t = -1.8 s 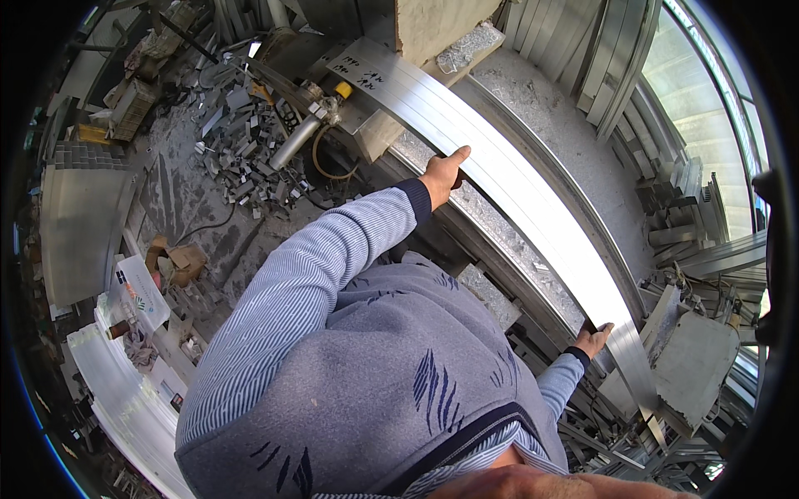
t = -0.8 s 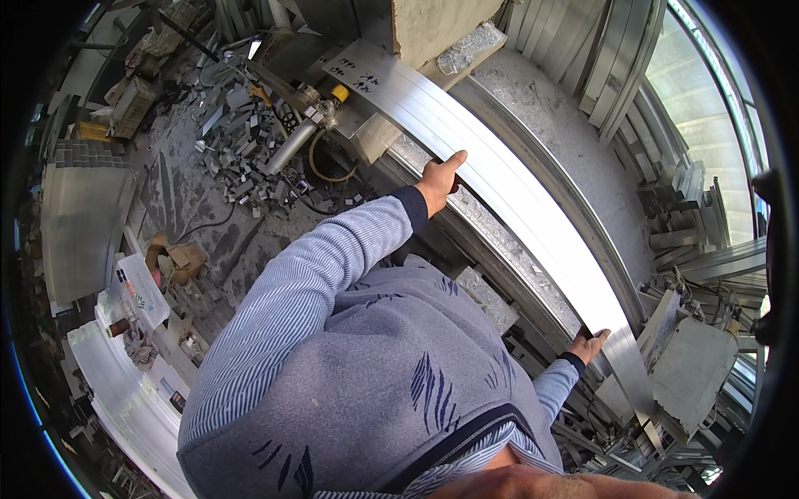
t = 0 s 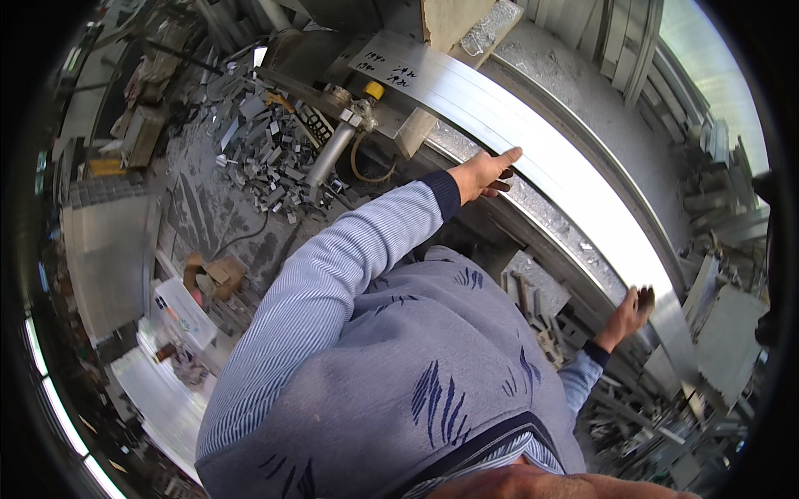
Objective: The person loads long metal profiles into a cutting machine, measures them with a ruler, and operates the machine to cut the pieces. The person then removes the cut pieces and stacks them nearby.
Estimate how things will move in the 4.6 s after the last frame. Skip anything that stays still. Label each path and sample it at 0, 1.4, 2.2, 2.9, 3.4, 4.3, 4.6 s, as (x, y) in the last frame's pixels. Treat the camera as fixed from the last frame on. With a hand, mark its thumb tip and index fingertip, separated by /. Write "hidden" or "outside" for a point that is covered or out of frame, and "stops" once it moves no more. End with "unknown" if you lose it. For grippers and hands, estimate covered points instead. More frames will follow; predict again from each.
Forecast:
pair of long aluminum profiles marked 1940: (582, 187) (502, 120) (509, 121) (509, 120) (506, 118) stops
left hand: (520, 153)/(510, 170) (372, 78)/(367, 59) (374, 84)/(374, 63) (372, 83)/(372, 63) (372, 82)/(371, 62) (372, 81)/(372, 60) (372, 81)/(370, 54)
right hand: (637, 289)/(649, 287) (542, 155)/(558, 130) (548, 155)/(560, 133) (550, 161)/(561, 135) (538, 193)/(548, 126) stops

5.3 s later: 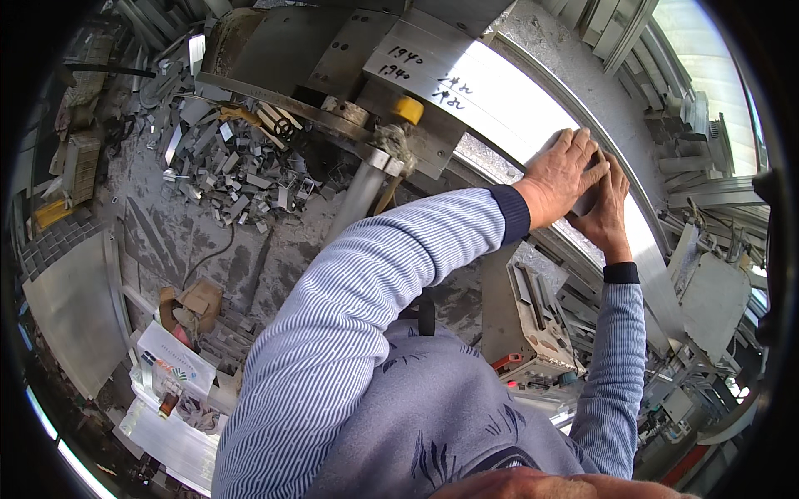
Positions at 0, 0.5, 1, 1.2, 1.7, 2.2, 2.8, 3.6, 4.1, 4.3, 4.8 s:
pair of long aluminum profiles marked 1940: (572, 160) (604, 198) (607, 193) (605, 189) (605, 189) (618, 219) (637, 244) (640, 252) (641, 257) (642, 256) (625, 232)
left hand: (573, 192)/(603, 159) (554, 190)/(591, 145) (552, 192)/(590, 144) (554, 192)/(591, 144) (555, 192)/(590, 146) (558, 195)/(590, 146) (535, 171)/(590, 142) (526, 169)/(584, 137) (533, 180)/(586, 141) (532, 179)/(585, 141) (542, 192)/(585, 155)
right hand: (568, 211)/(596, 153) (596, 234)/(624, 205) (641, 271)/(633, 266) (645, 262)/(640, 255) (643, 263)/(639, 256) (611, 302)/(608, 295) (598, 335)/(599, 329) (645, 268)/(632, 263) (644, 268)/(634, 266) (644, 270)/(633, 269) (614, 286)/(633, 270)

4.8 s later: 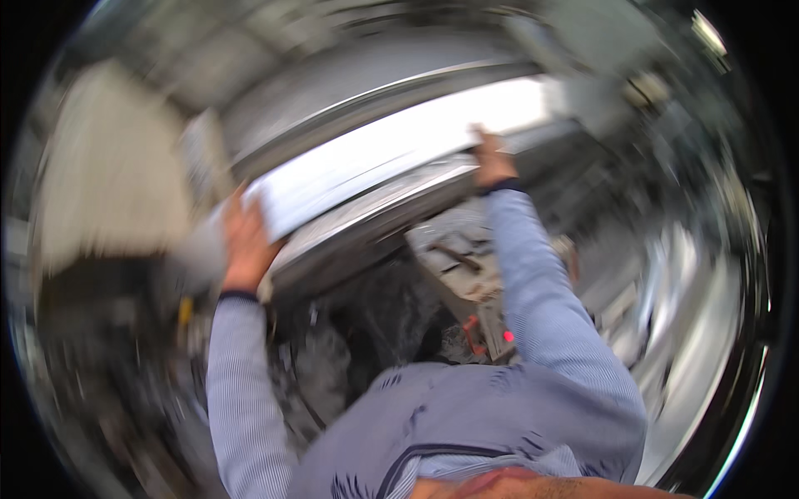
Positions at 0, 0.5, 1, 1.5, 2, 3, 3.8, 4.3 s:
pair of long aluminum profiles marked 1940: (393, 143) (353, 149) (361, 151) (362, 149) (364, 148) (358, 144) (349, 151) (340, 162)
left hand: (287, 236)/(262, 190) (300, 218)/(272, 176) (287, 204)/(276, 173) (289, 203)/(277, 171) (285, 202)/(275, 172) (283, 202)/(272, 173) (298, 219)/(269, 179) (300, 219)/(266, 175)
right hand: (486, 163)/(476, 133) (504, 109)/(493, 110) (495, 107)/(484, 109) (496, 108)/(484, 111) (496, 107)/(487, 110) (481, 107)/(475, 109) (463, 131)/(454, 138) (533, 289)/(538, 272)

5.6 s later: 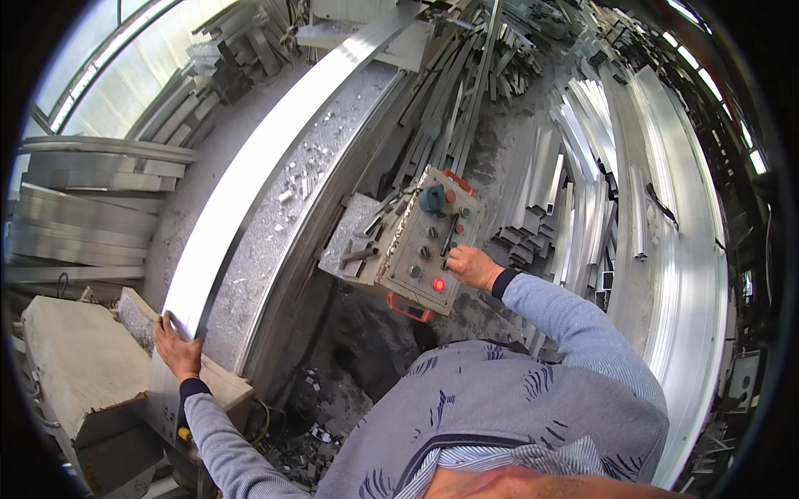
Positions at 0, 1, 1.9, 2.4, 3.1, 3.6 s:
pair of long aluminum profiles marked 1940: (247, 171) (271, 138) (283, 120) stops
left hand: (196, 335)/(166, 314) (231, 242)/(197, 220) stops
right hand: (453, 274)/(455, 267) (463, 246)/(465, 234) (468, 243)/(463, 216) stops

